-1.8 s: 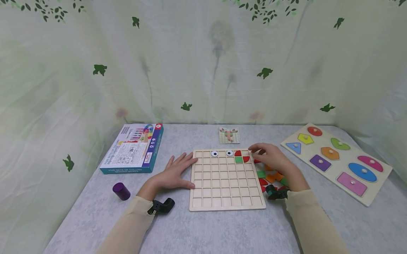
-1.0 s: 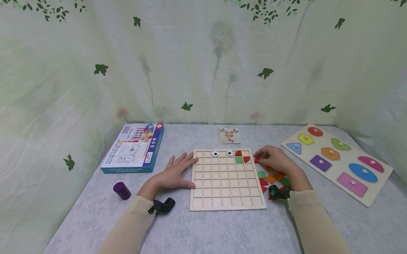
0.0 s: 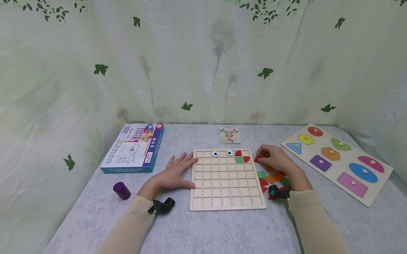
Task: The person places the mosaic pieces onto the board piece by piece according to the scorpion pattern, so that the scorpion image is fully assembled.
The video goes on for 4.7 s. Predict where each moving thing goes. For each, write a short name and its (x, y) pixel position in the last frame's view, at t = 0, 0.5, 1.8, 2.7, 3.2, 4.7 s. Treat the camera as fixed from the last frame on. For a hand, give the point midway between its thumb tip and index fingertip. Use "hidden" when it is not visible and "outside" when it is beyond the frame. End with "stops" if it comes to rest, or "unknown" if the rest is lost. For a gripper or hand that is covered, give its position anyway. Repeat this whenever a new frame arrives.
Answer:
red quarter-circle mosaic piece: (258, 159) (256, 156) (243, 155) (237, 157) (234, 158) (231, 161)
right hand: (251, 158) (248, 157) (237, 154) (231, 155) (229, 156) (226, 161)

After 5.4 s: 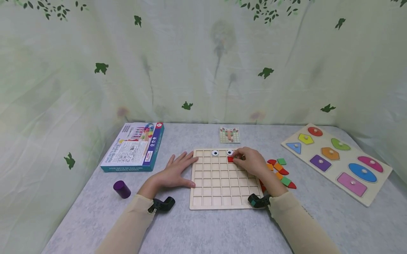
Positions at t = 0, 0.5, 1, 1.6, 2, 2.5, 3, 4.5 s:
orange square mosaic piece: (270, 167) (270, 167) (270, 167) (270, 167) (270, 167) (267, 165) (264, 163) (241, 153)
right hand: (226, 159) (226, 159) (237, 158) (255, 163) (260, 166) (258, 164) (255, 163) (234, 153)

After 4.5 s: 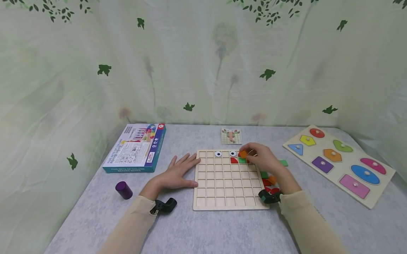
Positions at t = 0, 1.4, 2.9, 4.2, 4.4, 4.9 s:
orange square mosaic piece: (243, 155) (229, 159) stops
right hand: (236, 154) (223, 159) (224, 160) (254, 154) (257, 156) (264, 161)

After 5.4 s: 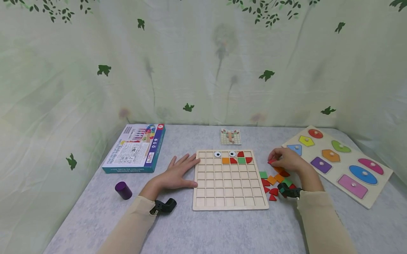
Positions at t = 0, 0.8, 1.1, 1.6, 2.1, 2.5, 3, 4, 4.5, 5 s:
red quarter-circle mosaic piece: (272, 162) (269, 159) (265, 157) (257, 155) (242, 155) (227, 157) (218, 160) stops
right hand: (263, 163) (261, 159) (258, 157) (250, 155) (235, 154) (221, 156) (212, 159) (211, 159) (213, 162) (216, 161)

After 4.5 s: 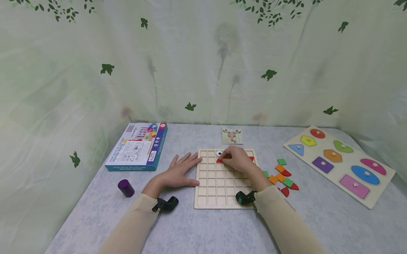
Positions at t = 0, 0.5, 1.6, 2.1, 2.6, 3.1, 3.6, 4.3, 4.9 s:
red quarter-circle mosaic piece: (287, 173) (287, 173) (287, 173) (287, 173) (287, 173) (287, 173) (285, 171) (285, 170) (282, 166)
right hand: (215, 161) (218, 160) (245, 160) (257, 162) (267, 165) (274, 171) (273, 169) (275, 172) (272, 167)

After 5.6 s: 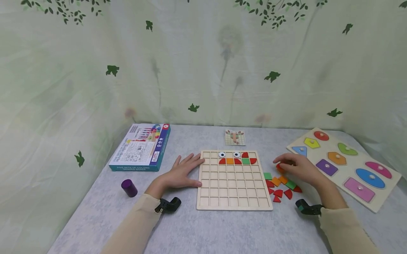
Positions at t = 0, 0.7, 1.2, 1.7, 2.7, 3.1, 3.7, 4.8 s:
red quarter-circle mosaic piece: (279, 166) (258, 160) (244, 157) (235, 156) (219, 153) (216, 152) stops
right hand: (270, 165) (249, 158) (236, 156) (228, 155) (212, 150) (209, 150) (207, 151) (206, 153)

